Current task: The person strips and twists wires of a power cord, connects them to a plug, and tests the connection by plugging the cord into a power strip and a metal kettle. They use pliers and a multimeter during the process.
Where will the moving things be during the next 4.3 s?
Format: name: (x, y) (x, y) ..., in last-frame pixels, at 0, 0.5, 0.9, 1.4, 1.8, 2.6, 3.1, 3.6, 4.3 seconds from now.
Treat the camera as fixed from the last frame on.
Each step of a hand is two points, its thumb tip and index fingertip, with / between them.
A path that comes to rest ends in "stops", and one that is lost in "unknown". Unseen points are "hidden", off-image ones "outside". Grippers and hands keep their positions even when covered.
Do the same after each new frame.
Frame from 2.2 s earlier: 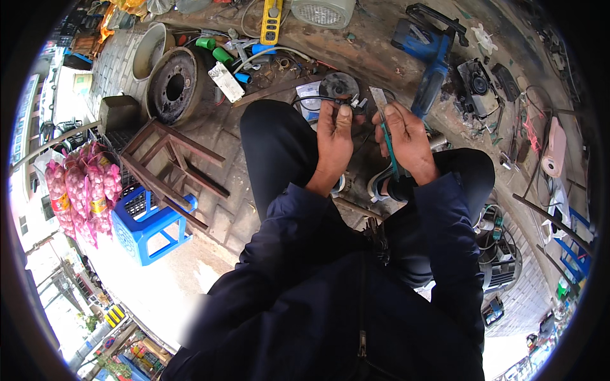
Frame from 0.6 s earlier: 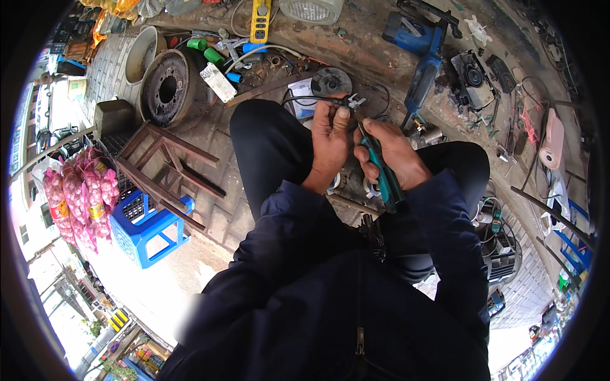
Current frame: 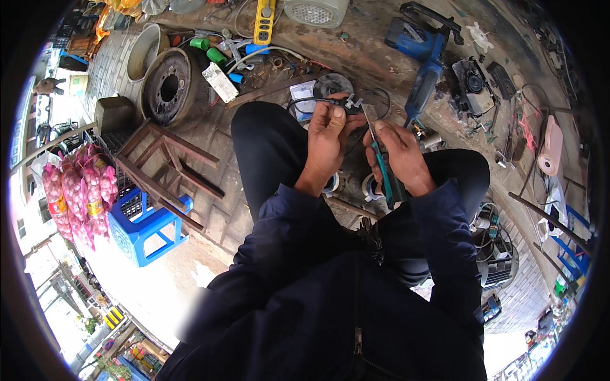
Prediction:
black power cord with plug: (347, 104) (335, 117) (335, 120) (338, 122) (337, 120) (342, 118) (345, 119) (339, 116) (340, 114)
teal utility knife: (382, 160) (387, 155) (376, 167) (371, 145) (360, 150) (350, 138) (352, 140) (348, 150) (351, 136)
left hand: (340, 108)/(345, 97) (319, 109)/(342, 104) (321, 113)/(336, 109) (323, 116)/(334, 108) (324, 117)/(337, 108) (329, 116)/(341, 109) (330, 117)/(342, 109) (331, 113)/(344, 106) (328, 114)/(339, 105)
right hand: (379, 123)/(368, 142) (378, 127)/(373, 139) (367, 142)/(362, 154) (370, 144)/(375, 148) (364, 158)/(364, 158) (347, 148)/(355, 137) (349, 148)/(355, 147) (346, 159)/(348, 154) (349, 148)/(357, 143)

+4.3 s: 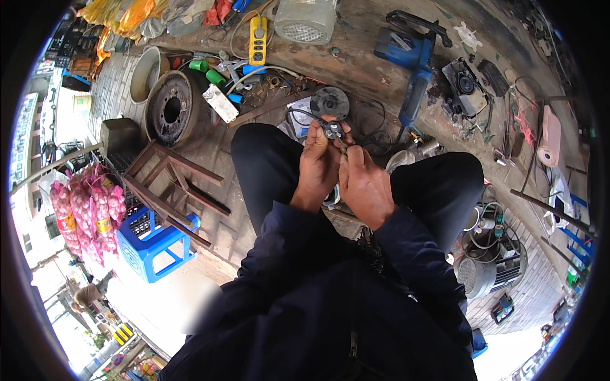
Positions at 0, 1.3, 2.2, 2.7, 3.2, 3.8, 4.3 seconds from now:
teal utility knife: (343, 150) (354, 154) (390, 132) (353, 142) (355, 144) (365, 161) (364, 173)
left hand: (320, 130)/(331, 120) (330, 126)/(336, 120) (332, 126)/(333, 126) (337, 127)/(336, 129) (335, 126)/(334, 128) (328, 124)/(330, 122) (330, 129)/(336, 124)
right hand: (342, 161)/(350, 156) (352, 159)/(355, 152) (383, 135)/(382, 130) (352, 147)/(353, 141) (356, 147)/(355, 141) (359, 150)/(355, 151) (353, 147)/(351, 159)

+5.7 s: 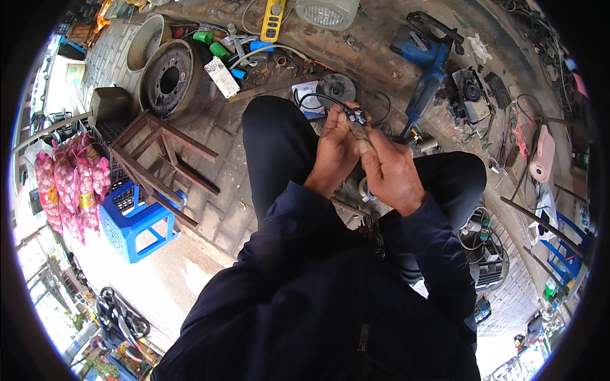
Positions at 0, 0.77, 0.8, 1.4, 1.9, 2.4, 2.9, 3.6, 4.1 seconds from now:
black power cord with plug: (355, 117) (353, 119) (353, 119) (356, 122) (350, 118) (355, 126) (306, 109) (215, 146) hidden
teal utility knife: (364, 141) (360, 136) (361, 136) (352, 140) (437, 171) (466, 170) (476, 148) (486, 147) (486, 147)
left hand: (343, 113)/(354, 107) (342, 116)/(354, 107) (342, 116)/(353, 108) (346, 120)/(357, 111) (335, 115)/(348, 108) (343, 122)/(354, 116) (299, 95)/(313, 99) (218, 134)/(220, 140) (264, 188)/(265, 194)
right hand: (361, 149)/(361, 136) (355, 144)/(363, 140) (354, 145)/(363, 141) (337, 179)/(342, 171) (422, 171)/(429, 165) (473, 162)/(477, 163) (484, 139)/(487, 147) (428, 259)/(422, 260) (379, 254)/(379, 253)

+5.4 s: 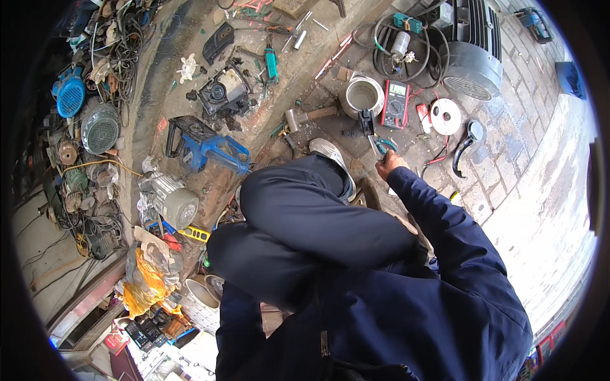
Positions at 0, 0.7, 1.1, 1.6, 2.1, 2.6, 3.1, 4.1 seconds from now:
metal kettle with black handle: (362, 99) (362, 99) (362, 99) (370, 104) (361, 81) stops
small thin screwdriver: (377, 150) (380, 139) (381, 142) (388, 152) (391, 144) (375, 112) (374, 96) hidden
left hand: (254, 222)/(258, 221) (286, 174)/(289, 171) (332, 145)/(337, 134) (377, 142)/(382, 136) (367, 108)/(375, 106) (370, 115)/(377, 101) (371, 113)/(370, 103) (361, 113)/(366, 104)
right hand: (379, 163)/(387, 158) (384, 136)/(382, 141) (385, 142)/(385, 145) (394, 149)/(391, 148) (402, 138)/(396, 142) (385, 105)/(377, 108) (376, 92)/(377, 93) (361, 108)/(370, 101)

